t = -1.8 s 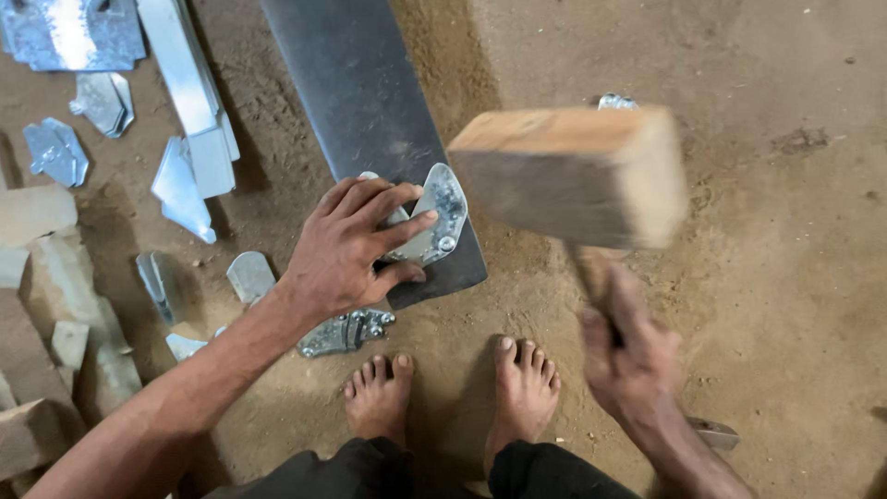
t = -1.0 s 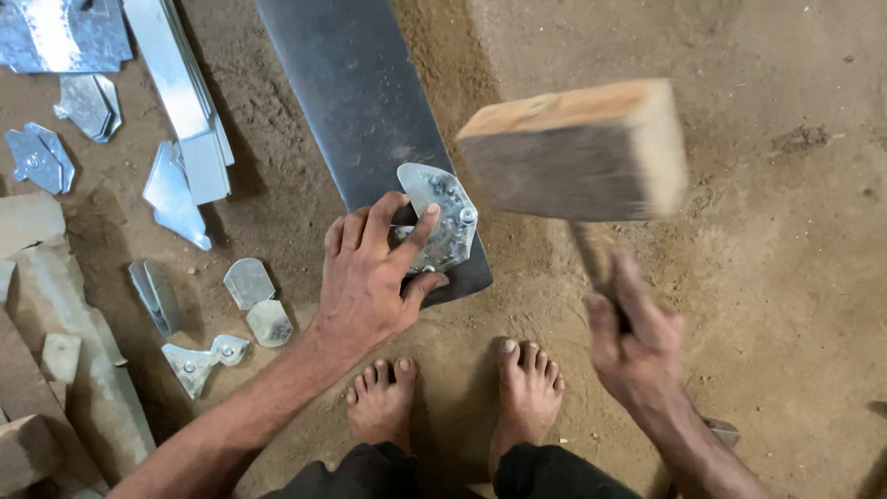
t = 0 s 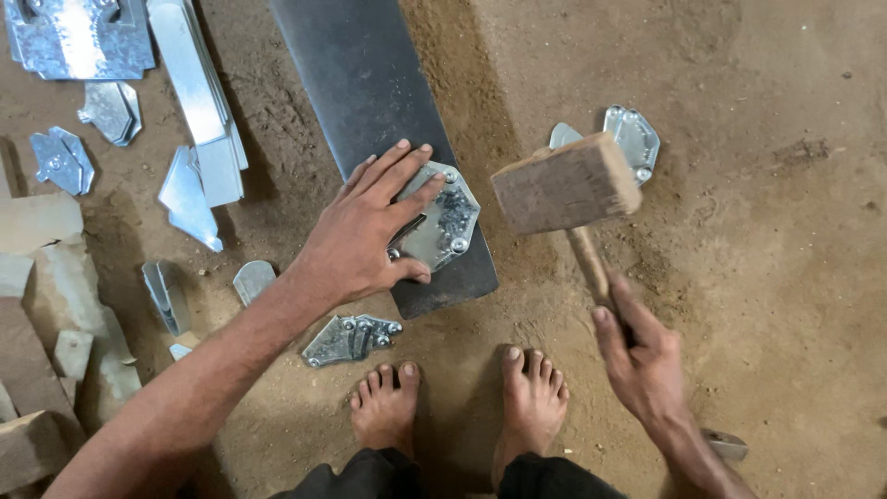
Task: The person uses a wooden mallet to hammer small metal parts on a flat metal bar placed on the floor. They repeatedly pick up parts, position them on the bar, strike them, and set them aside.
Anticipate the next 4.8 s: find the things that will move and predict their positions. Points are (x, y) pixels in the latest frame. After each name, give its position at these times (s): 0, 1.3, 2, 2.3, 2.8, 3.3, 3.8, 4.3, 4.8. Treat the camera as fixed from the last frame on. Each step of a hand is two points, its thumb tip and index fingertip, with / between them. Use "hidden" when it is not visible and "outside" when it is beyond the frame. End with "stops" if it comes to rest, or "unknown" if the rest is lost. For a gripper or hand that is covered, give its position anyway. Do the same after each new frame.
wooden mallet: (564, 184) (533, 148) (572, 207) (561, 193) (567, 212) (570, 191) (524, 148) (487, 285) (511, 354)
V-notched riveted metal plate: (443, 218) (451, 227) (450, 224) (455, 217) (442, 215) (445, 211) (435, 204) (439, 204) (285, 370)
left hand: (427, 289)/(443, 176) (433, 298)/(434, 207) (442, 263)/(441, 195) (444, 253)/(447, 190) (451, 245)/(438, 181) (459, 237)/(437, 169) (417, 220)/(414, 220) (409, 194)/(399, 177) (309, 395)/(301, 380)
right hand: (607, 321)/(617, 279) (584, 293)/(590, 250) (608, 339)/(615, 295) (605, 333)/(610, 292) (603, 341)/(616, 301) (605, 308)/(599, 268) (601, 284)/(612, 228) (586, 366)/(583, 331) (619, 298)/(630, 266)

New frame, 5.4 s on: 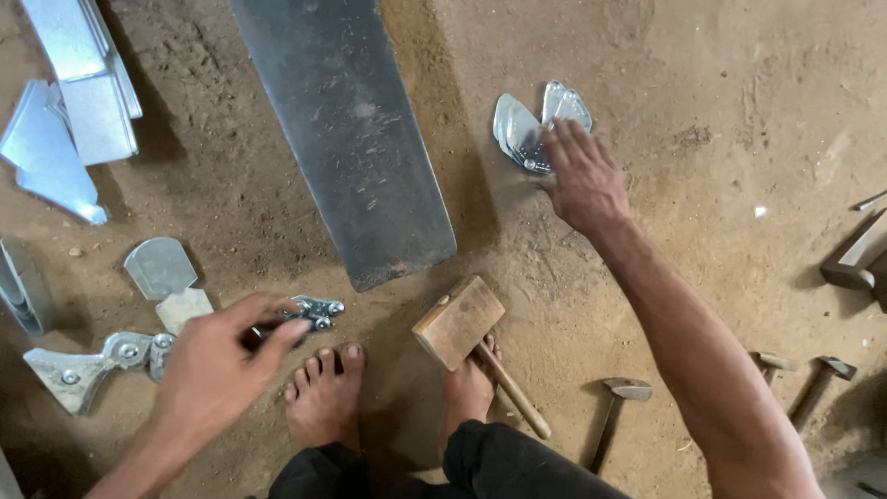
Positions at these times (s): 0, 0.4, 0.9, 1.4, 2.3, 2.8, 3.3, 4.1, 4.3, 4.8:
wooden mallet: (459, 322) (459, 322) (496, 310) (439, 158) (373, 122) (431, 177) (557, 141) (357, 206) (383, 199) (367, 251)
V-notched riveted metal plate: (541, 136) (542, 235) (343, 198) (312, 185) (368, 187) (350, 180) (289, 196) (365, 249) (364, 251) (351, 272)
left hand: (300, 333)/(292, 309) (409, 288)/(407, 211) (311, 191)/(306, 182) (324, 208)/(325, 214) (317, 162)/(322, 165) (335, 212)/(340, 198) (418, 177)/(427, 170) (341, 221)/(334, 185) (341, 218)/(338, 187) (343, 218)/(344, 198)
right hand: (547, 182)/(550, 138) (578, 241)/(573, 236) (552, 388)/(561, 365) (510, 232)/(506, 184) (505, 230)/(499, 185) (503, 269)/(500, 221) (571, 278)/(586, 238) (462, 266)/(455, 218) (461, 270)/(444, 233) (463, 292)/(441, 257)

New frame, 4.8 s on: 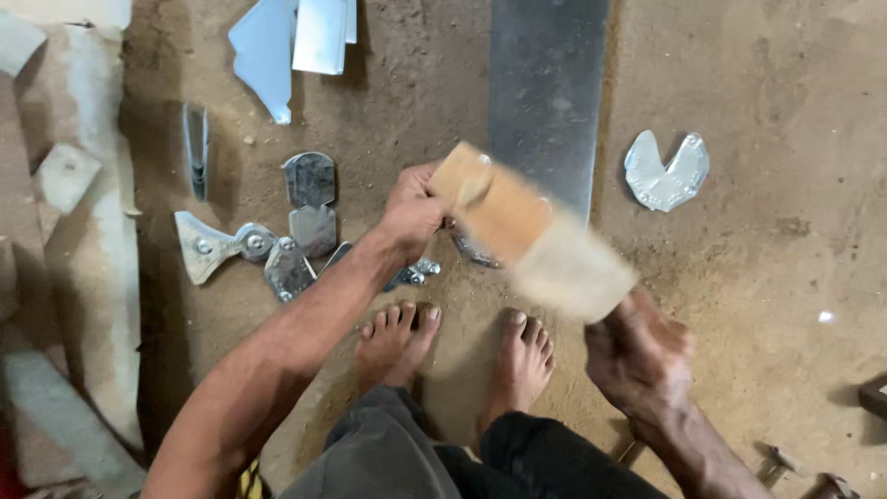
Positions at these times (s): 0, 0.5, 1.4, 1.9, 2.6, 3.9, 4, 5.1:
wooden mallet: (534, 233) (517, 160) (726, 171) (619, 173) (664, 143) (612, 204) (632, 202) (670, 211)
V-notched riveted metal plate: (474, 247) (491, 228) (544, 193) (553, 191) (546, 184) (552, 186) (545, 183) (549, 203)
left hand: (473, 196)/(481, 178) (465, 192)/(467, 161) (521, 237)/(543, 171) (526, 238)/(556, 170) (538, 243)/(533, 171) (540, 237)/(570, 156) (534, 236)/(556, 149) (510, 267)/(575, 174)
right hand: (587, 298)/(588, 260) (585, 256)/(590, 205) (673, 320)/(695, 284) (621, 293)/(646, 257) (634, 278)/(652, 245) (622, 324)/(643, 292) (616, 325)/(638, 292) (627, 313)/(656, 284)

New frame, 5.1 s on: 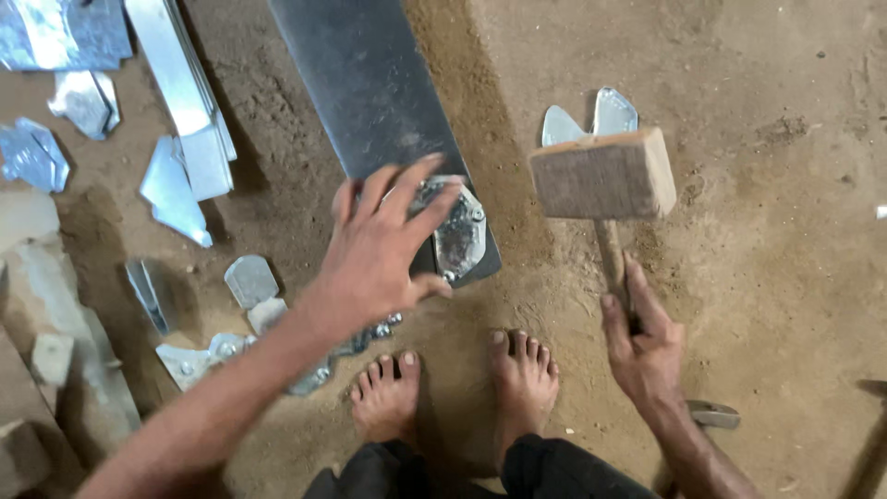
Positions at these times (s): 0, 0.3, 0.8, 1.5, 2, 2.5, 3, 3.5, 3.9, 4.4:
wooden mallet: (601, 176) (572, 196) (602, 191) (531, 188) (549, 153) (484, 133) (473, 241) (517, 323) (511, 319) (511, 319)
V-notched riveted metal plate: (455, 225) (451, 209) (455, 206) (440, 180) (428, 180) (388, 190) (382, 184) (256, 329) (291, 375) (335, 361)
V-notched riveted metal plate: (596, 119) (596, 119) (596, 119) (596, 119) (596, 119) (596, 119) (596, 119) (596, 119) (596, 119) (582, 149)
left hand: (445, 297)/(465, 189) (455, 252)/(451, 177) (443, 249)/(445, 184) (442, 210)/(417, 154) (446, 208)/(420, 142) (388, 204)/(391, 200) (390, 171)/(371, 161) (278, 354)/(272, 349) (339, 365)/(331, 364) (341, 334)/(321, 312)
right hand: (608, 294)/(630, 252) (603, 321)/(619, 277) (599, 309)/(608, 272) (568, 295)/(577, 266) (571, 249)/(568, 232) (533, 247)/(539, 199) (519, 305)/(517, 256) (554, 293)/(567, 256) (532, 192)/(552, 115) (554, 183)/(570, 126)

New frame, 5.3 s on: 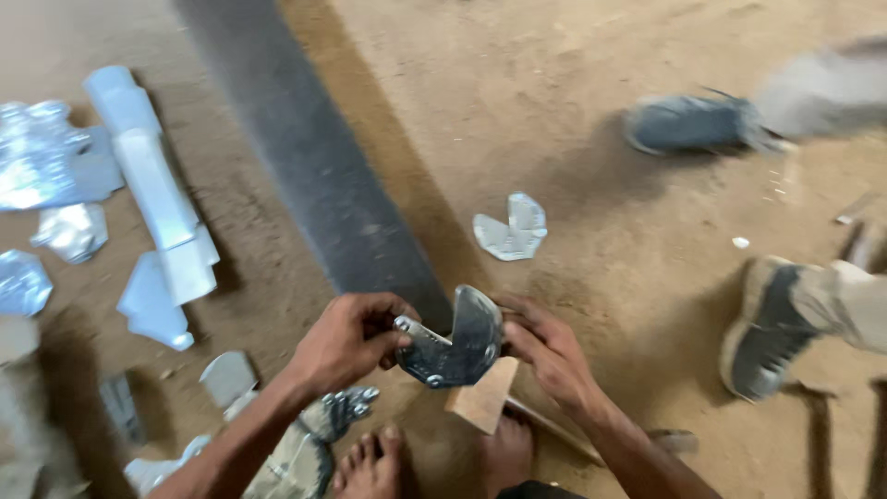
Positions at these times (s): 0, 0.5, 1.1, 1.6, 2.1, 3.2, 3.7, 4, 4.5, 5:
wooden mallet: (484, 395) (538, 338) (383, 254) (429, 283) (432, 288) (408, 250) (351, 267) (365, 259) (368, 282) (342, 285)
V-notched riveted metal plate: (453, 347) (361, 291) (362, 291) (368, 289) (358, 282) (378, 328) (387, 327) stops
left hand: (399, 342)/(406, 317) (322, 293)/(318, 289) (353, 311)/(352, 315) (332, 295)/(341, 286) (345, 315)/(350, 304) (347, 326)/(337, 293) (351, 320)/(339, 294) (352, 322)/(340, 296) (349, 324)/(339, 296) (350, 320)/(347, 294)
right hand: (518, 337)/(503, 314) (524, 398)/(524, 367) (455, 303)/(449, 268) (479, 322)/(474, 292) (482, 331)/(477, 307) (466, 341)/(464, 311) (434, 334)/(421, 296) (436, 336)/(427, 297) (444, 341)/(434, 302) (432, 315)/(426, 284)

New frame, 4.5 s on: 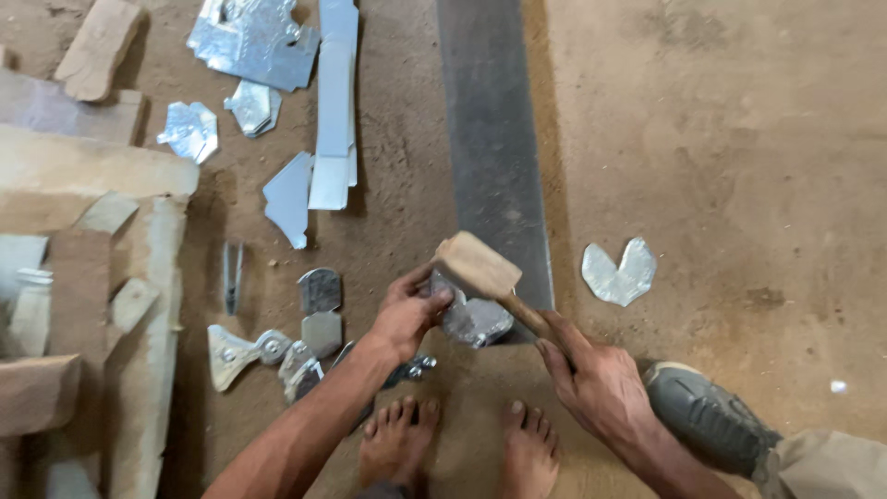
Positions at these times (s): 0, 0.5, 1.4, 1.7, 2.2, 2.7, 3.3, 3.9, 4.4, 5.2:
wooden mallet: (478, 266) (459, 257) (615, 292) (598, 293) (631, 275) (610, 272) (614, 253) (583, 292) (612, 303) (593, 256)
V-notched riveted metal plate: (471, 316) (475, 316) (519, 293) (526, 288) (529, 291) (534, 283) (534, 275) (531, 289) (527, 292) (542, 294)
left hand: (446, 296)/(446, 267) (448, 293)/(451, 268) (512, 301)/(494, 227) (510, 335)/(538, 289) (511, 335)/(535, 291) (520, 336)/(534, 278) (533, 327)/(530, 262) (519, 341)/(544, 266) (521, 341)/(531, 256) (527, 349)/(542, 267)
right hand: (548, 353)/(550, 313) (546, 324)/(549, 293) (624, 391)/(609, 374) (613, 389)/(598, 375) (631, 360)/(632, 343) (623, 373)/(609, 371) (620, 354)/(611, 348) (630, 392)/(624, 372) (624, 395)/(615, 388) (617, 357)/(610, 343)

